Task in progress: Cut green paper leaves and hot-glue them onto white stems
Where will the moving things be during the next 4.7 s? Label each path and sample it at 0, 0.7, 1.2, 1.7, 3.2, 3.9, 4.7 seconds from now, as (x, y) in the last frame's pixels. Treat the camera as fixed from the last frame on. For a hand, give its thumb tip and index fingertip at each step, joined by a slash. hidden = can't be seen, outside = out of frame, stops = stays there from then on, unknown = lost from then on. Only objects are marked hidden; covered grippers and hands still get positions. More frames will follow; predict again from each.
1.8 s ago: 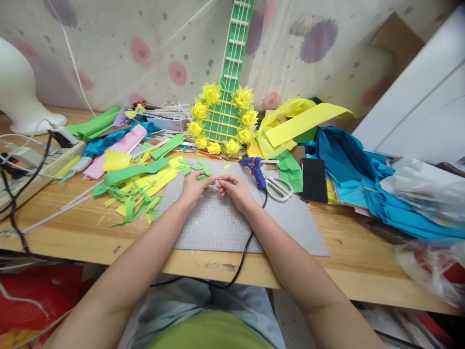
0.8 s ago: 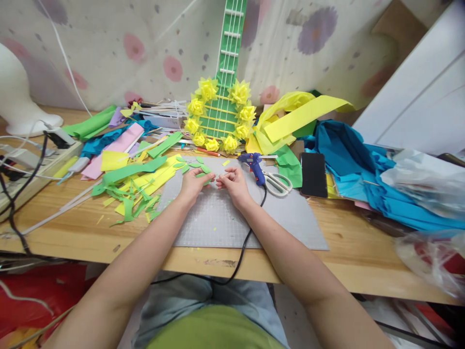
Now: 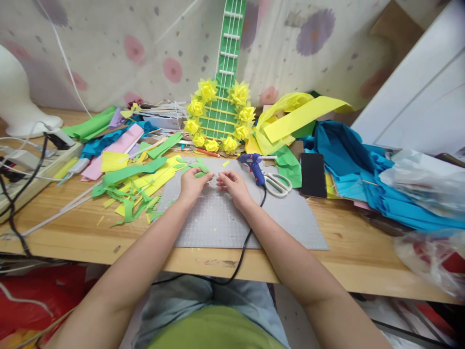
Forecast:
green paper leaf sprig: (201, 174) (204, 175) (204, 175) (205, 175) (207, 178) (207, 175) (210, 183)

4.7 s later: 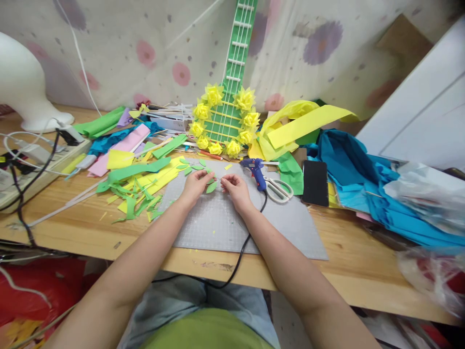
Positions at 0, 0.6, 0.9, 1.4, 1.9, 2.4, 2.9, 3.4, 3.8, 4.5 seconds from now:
left hand: (218, 173)/(212, 177) (218, 174)/(213, 177) (219, 174)/(212, 178) (217, 174)/(211, 177) (217, 172)/(211, 176) (219, 174)/(212, 175) (221, 180)/(214, 176) (218, 174)/(212, 173) (206, 169)/(198, 167) (205, 167)/(202, 170)
right hand: (221, 180)/(224, 180) (224, 177)/(227, 174) (224, 177)/(227, 175) (223, 177)/(226, 175) (227, 171)/(224, 176) (222, 179)/(226, 176) (223, 177)/(227, 174) (225, 177)/(234, 174) (228, 177)/(242, 175) (227, 177)/(236, 175)

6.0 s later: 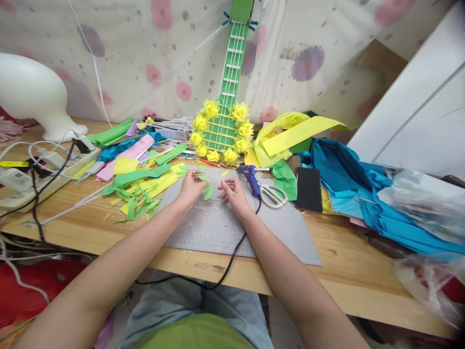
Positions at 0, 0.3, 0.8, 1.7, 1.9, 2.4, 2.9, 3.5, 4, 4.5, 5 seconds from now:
green paper leaf sprig: (207, 190) (193, 184) (193, 184) (193, 184) (193, 184) (187, 181) (180, 181) (179, 177) (179, 177) (179, 177) hidden
left hand: (210, 182)/(201, 173) (177, 170)/(168, 162) (175, 182)/(171, 170) (180, 165)/(181, 162) (179, 164)/(179, 162) (174, 157)/(174, 157) (166, 159)/(169, 162) (161, 155)/(166, 160) (174, 169)/(173, 168) (179, 173)/(176, 168) (184, 169)/(188, 172)

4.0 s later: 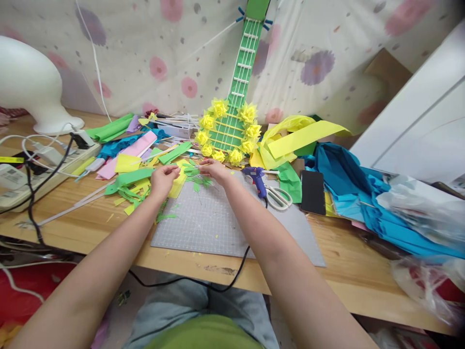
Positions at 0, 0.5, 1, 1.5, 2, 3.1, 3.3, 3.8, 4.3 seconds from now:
green paper leaf on white stem: hidden (206, 180) (207, 183) (213, 191) (211, 190) (218, 183) (216, 181) (210, 186) (203, 189)
left hand: (180, 168)/(179, 167) (185, 173)/(182, 167) (191, 169)/(194, 172) (209, 190)/(206, 182) (193, 177)/(191, 176) (210, 186)/(208, 181) (210, 191)/(212, 188) (214, 190)/(214, 191) (208, 184)/(208, 185)
right hand: (198, 169)/(201, 165) (211, 163)/(216, 159) (213, 190)/(213, 183) (225, 194)/(219, 190) (208, 191)/(211, 187) (225, 184)/(230, 181) (223, 183)/(228, 179) (220, 191)/(215, 182) (221, 189)/(220, 191)

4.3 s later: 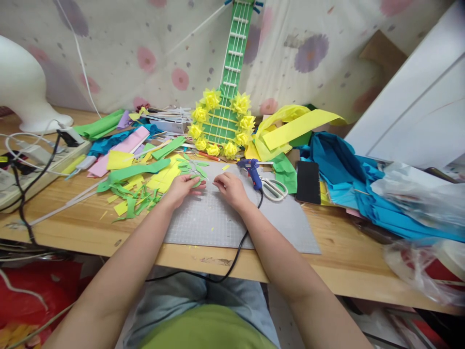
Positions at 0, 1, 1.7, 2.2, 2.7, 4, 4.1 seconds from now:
green paper leaf on white stem: (198, 183) (196, 188) (173, 171) (177, 172) (196, 181) (191, 175) (194, 177)
green paper leaf on white stem: (201, 172) (201, 172) (202, 172) (211, 173) (205, 177) (197, 170) (198, 171)
left hand: (202, 178)/(203, 179) (205, 180)/(205, 177) (186, 167)/(182, 165) (190, 169)/(186, 166) (209, 183)/(205, 178) (205, 175)/(199, 171) (207, 177)/(201, 173)
right hand: (215, 182)/(214, 184) (213, 184)/(213, 186) (206, 181)/(208, 177) (216, 175)/(216, 175) (210, 180)/(210, 181) (204, 181)/(213, 171) (203, 182)/(211, 174)

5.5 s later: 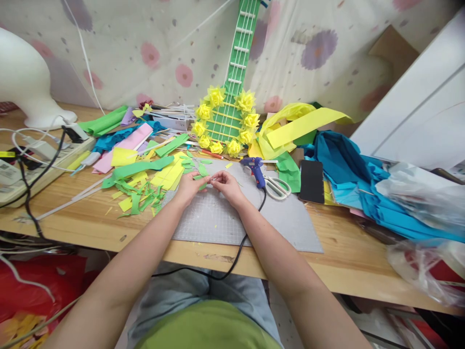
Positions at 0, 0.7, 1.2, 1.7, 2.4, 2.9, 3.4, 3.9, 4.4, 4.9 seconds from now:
blue hot glue gun: (255, 166) (255, 166) (255, 166) (255, 166) (255, 166) (255, 166) (255, 166) (252, 165) (245, 172) (235, 174)
right hand: (211, 181)/(214, 178) (212, 176)/(216, 177) (214, 177)/(219, 178) (212, 178)/(216, 178) (211, 177)/(217, 176) (213, 175)/(217, 176) (230, 179)/(233, 179) (247, 172)/(253, 171) (239, 174)/(242, 184) (228, 178)/(232, 187)

